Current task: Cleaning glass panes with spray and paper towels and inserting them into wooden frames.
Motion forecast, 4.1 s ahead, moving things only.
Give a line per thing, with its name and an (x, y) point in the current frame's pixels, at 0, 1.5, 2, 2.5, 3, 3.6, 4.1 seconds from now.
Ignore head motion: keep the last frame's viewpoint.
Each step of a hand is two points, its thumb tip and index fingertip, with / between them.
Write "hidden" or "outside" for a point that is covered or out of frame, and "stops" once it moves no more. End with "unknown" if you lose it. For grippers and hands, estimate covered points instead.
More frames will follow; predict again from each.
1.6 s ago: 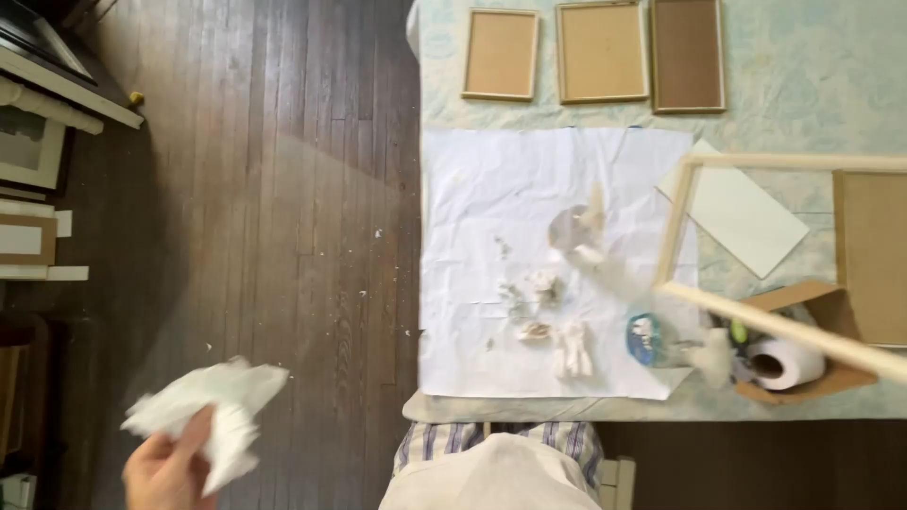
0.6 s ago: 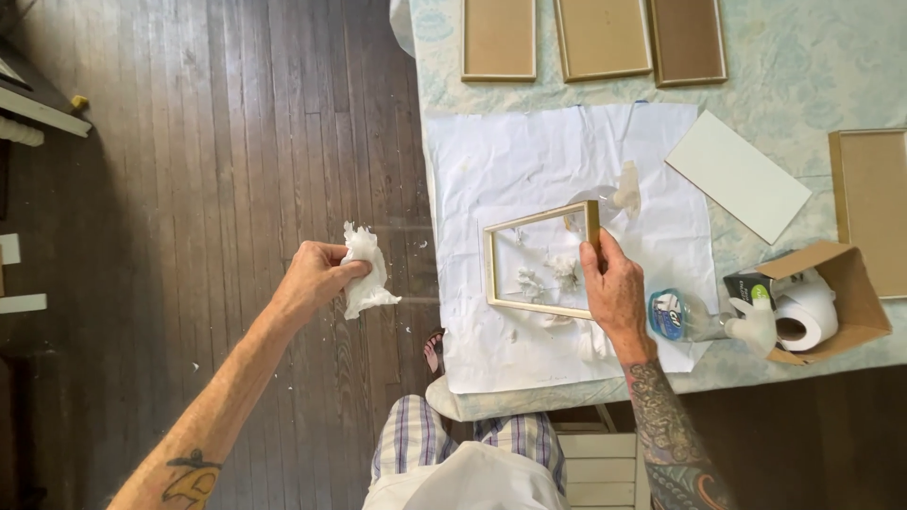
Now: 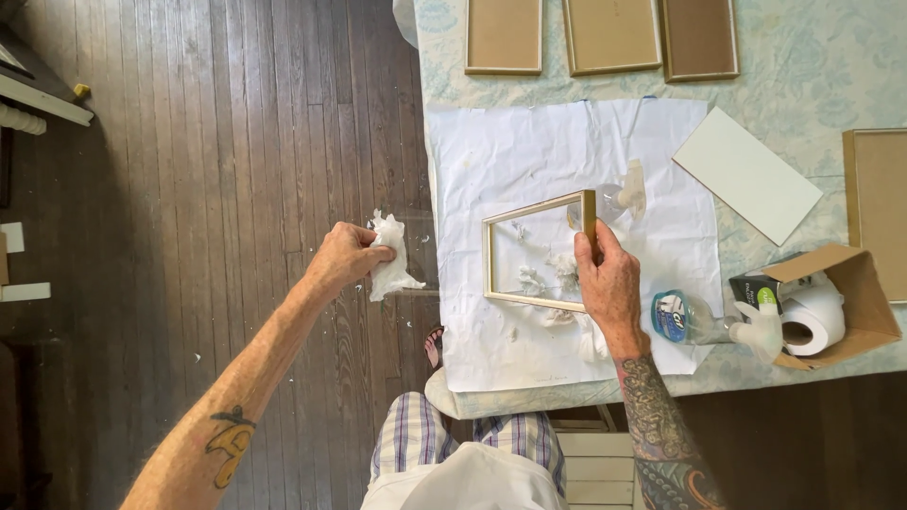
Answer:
long clear glass pane: (418, 255) (426, 257) (493, 254) (483, 255) (511, 261) (525, 260) (534, 266)
crumpled white paper towel: (390, 258) (413, 253) (475, 257) (472, 264) (478, 270) (438, 290) (476, 298)
left hand: (389, 258)/(387, 247) (410, 251)/(407, 243) (468, 248)/(457, 255) (470, 259)/(470, 255) (486, 265)/(484, 256) (437, 272)/(444, 279) (475, 271)/(474, 263)
right hand: (580, 237)/(589, 226) (574, 240)/(585, 227) (543, 237)/(555, 202) (550, 239)/(556, 204) (586, 239)/(577, 209) (580, 248)/(592, 218) (590, 250)/(594, 223)

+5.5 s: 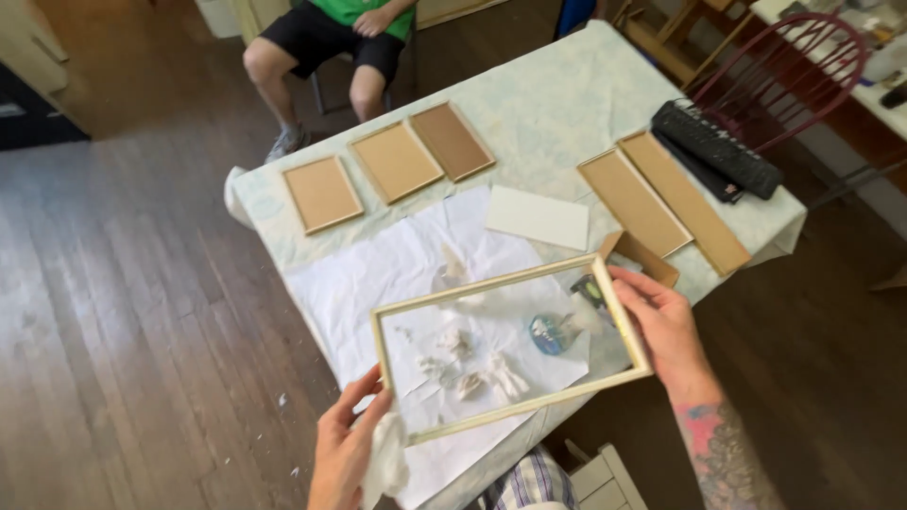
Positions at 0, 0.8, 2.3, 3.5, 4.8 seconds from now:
long cream-gold wooden frame: (512, 348) (592, 123) (562, 128) (567, 116) (569, 110)
long clear glass pane: (512, 348) (592, 123) (562, 128) hidden hidden
crumpled white paper towel: (385, 459) (552, 177) (504, 226) hidden hidden
long white and tan backing board: (539, 218) (539, 218) (554, 179) (566, 111) (569, 110)
left hand: (388, 390)/(386, 366) (556, 141)/(535, 152) (493, 207)/(484, 209) (537, 175)/(517, 159) (542, 171)/(522, 159)
right hand: (615, 287)/(610, 269) (641, 85)/(635, 88) (598, 189)/(595, 190) (602, 121)/(599, 115) (594, 136)/(587, 130)

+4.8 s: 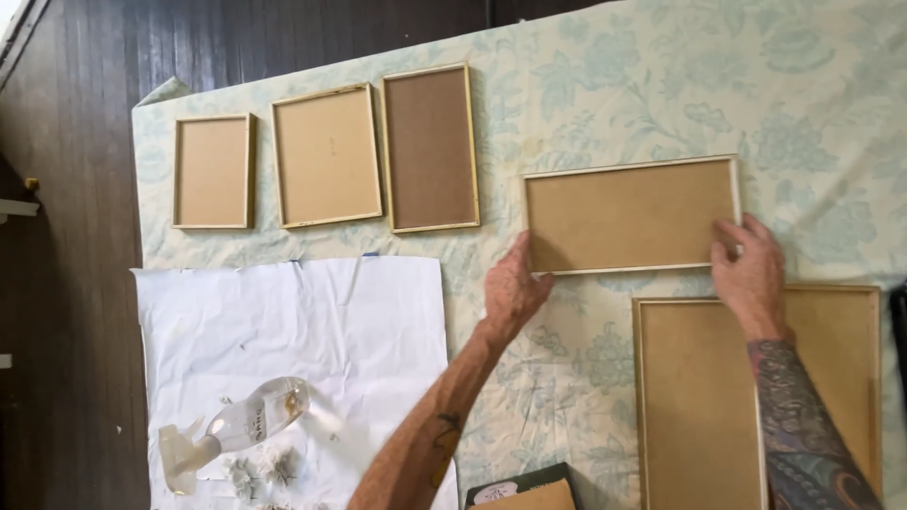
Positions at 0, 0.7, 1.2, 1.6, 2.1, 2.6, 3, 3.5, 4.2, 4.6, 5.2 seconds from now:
long cream-gold wooden frame: (632, 215) (782, 176) stops
crumpled white paper towel: hidden (546, 296) (636, 287) (577, 319) (585, 304) (594, 424) (628, 459) (611, 424) (613, 298) (637, 343) (670, 400)
long white and tan backing board: (632, 215) (782, 176) stops
medium gold wooden frame: (431, 149) (431, 149) (431, 149) (431, 149) (434, 147) (499, 267) (533, 275) (528, 232) (543, 264) (539, 308) (577, 288)
white and dark brown backing board: (431, 149) (431, 149) (431, 149) (431, 149) (435, 147) (494, 251) (531, 275) (525, 237) (541, 267) (538, 234) (353, 67)
clear glass pane: hidden hidden hidden hidden hidden hidden (535, 285) (528, 245) (550, 282) (542, 244) (345, 75)
left hand: (549, 275)/(531, 234) (580, 257)/(555, 228) (659, 242)/(645, 231) (472, 236)/(458, 218) (460, 232)/(466, 224) (524, 311)/(539, 314) (578, 251)/(589, 242) (529, 198)/(539, 182) (549, 254)/(587, 187) (541, 232)/(556, 199) (252, 64)/(261, 47)
right hand: (721, 244)/(719, 220) (702, 292)/(697, 269) (699, 377)/(699, 353) (587, 312)/(589, 289) (584, 317)/(591, 278) (595, 397)/(592, 400) (650, 412)/(630, 425) (632, 368)/(598, 374) (601, 255)/(628, 211) (606, 315)/(619, 285) (637, 397)/(629, 365)

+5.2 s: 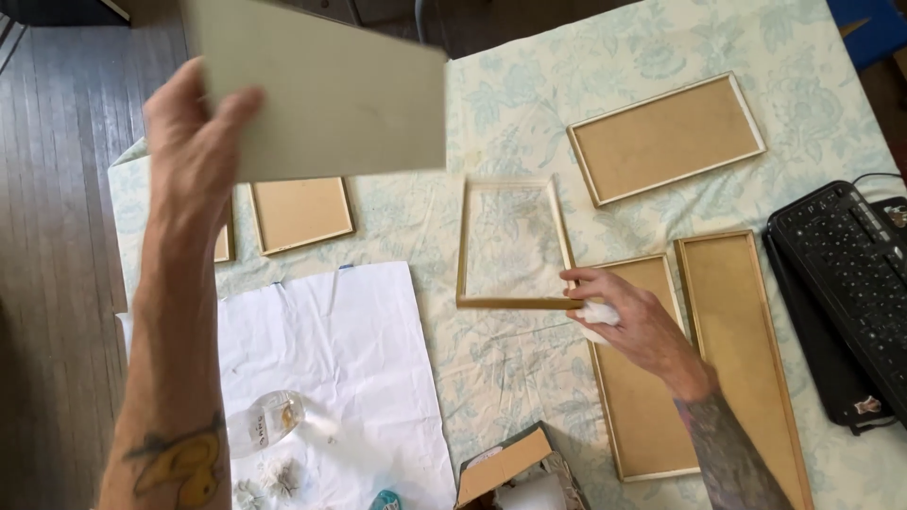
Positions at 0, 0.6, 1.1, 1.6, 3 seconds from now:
crumpled white paper towel: (598, 317) (548, 271) (504, 300) (509, 316) (725, 438)
medium gold wooden frame: (516, 244) (519, 200) stops
white and dark brown backing board: (323, 96) (393, 208) (446, 235) (437, 282) (410, 252)
clear glass pane: (323, 96) (392, 208) (445, 235) (436, 282) (664, 369)
left hand: (261, 93)/(264, 82) (337, 254)/(327, 240) (427, 313)/(407, 284) (384, 300)/(406, 289) (379, 273)/(390, 267)
right hand: (575, 322)/(565, 297) (526, 273)/(521, 249) (478, 269)/(494, 258) (475, 290)/(490, 274) (710, 399)/(713, 384)

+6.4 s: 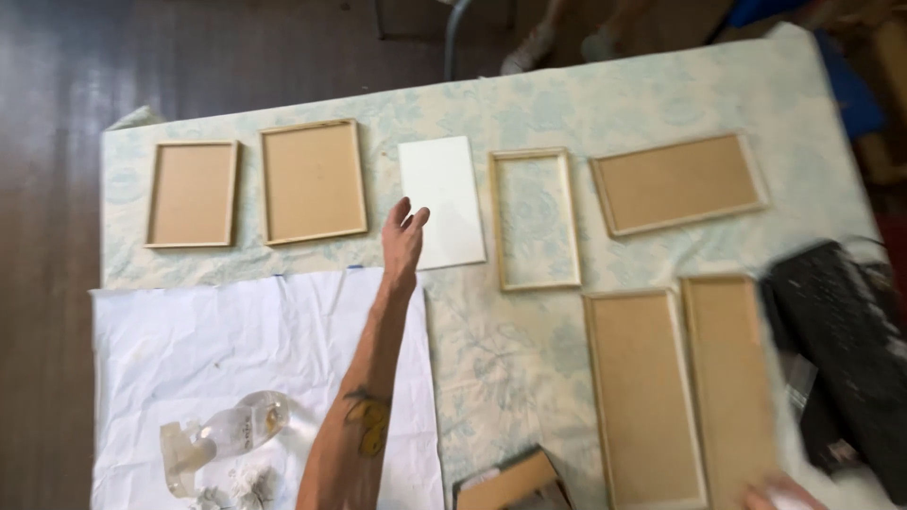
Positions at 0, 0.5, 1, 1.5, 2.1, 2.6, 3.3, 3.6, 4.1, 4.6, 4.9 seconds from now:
left hand: (425, 212)/(405, 200) (162, 406)/(228, 325) outside outside outside outside outside outside outside outside outside

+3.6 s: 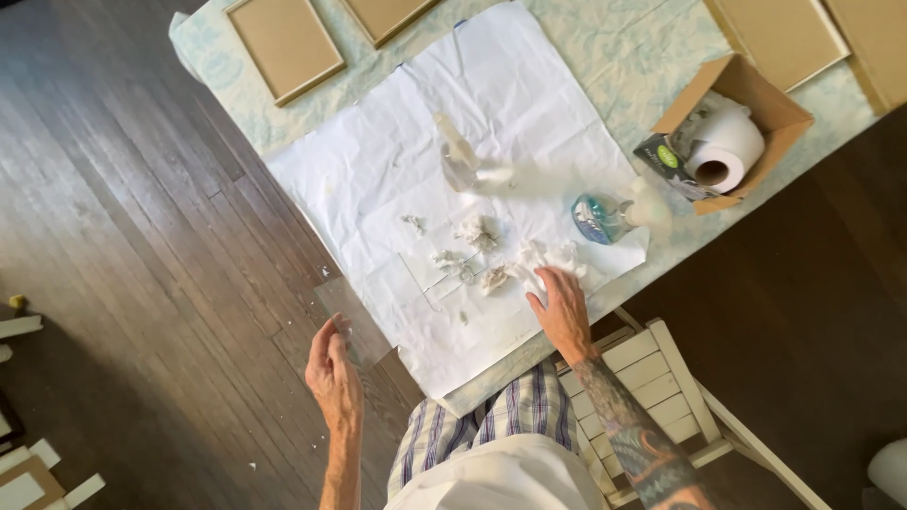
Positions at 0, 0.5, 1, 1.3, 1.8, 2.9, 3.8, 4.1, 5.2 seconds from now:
clear glass pane: (371, 307) (368, 317) (334, 320) (351, 319) (354, 322) (375, 316) (331, 339) (337, 335) (348, 315)
crumpled white paper towel: (529, 271) (539, 285) (285, 341) (348, 330) (348, 330) (360, 349) (322, 360) stops
clear spray bottle: (458, 162) (458, 162) (458, 162) (458, 162) (458, 162) (461, 165) (416, 365) (419, 367) (527, 181)
left hand: (333, 335)/(341, 318) (330, 344)/(328, 329) (365, 341)/(333, 327) (377, 340)/(313, 330) (368, 338)/(344, 315) (338, 342)/(342, 332) (243, 371)/(309, 339) (250, 372)/(314, 339) (273, 350)/(318, 336)
right hand: (529, 295)/(536, 270) (545, 290)/(546, 277) (316, 341)/(288, 346) (353, 334)/(345, 338) (338, 344)/(312, 331) (433, 153)/(436, 128) (409, 390)/(420, 383) (416, 402)/(426, 399) (509, 163)/(514, 158)

